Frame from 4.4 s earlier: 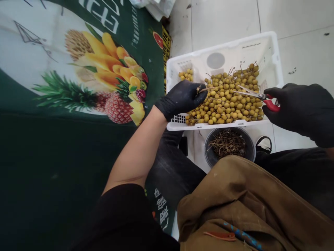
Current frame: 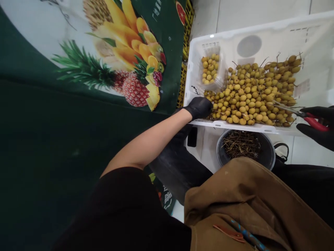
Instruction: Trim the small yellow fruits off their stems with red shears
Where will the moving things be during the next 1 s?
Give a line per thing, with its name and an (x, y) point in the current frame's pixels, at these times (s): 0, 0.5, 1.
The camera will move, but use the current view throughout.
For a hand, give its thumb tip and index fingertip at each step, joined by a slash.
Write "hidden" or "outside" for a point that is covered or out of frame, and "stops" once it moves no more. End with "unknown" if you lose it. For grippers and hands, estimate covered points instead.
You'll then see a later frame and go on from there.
left hand: (209, 110)/(208, 109) (211, 105)/(210, 105) (210, 101)/(210, 96)

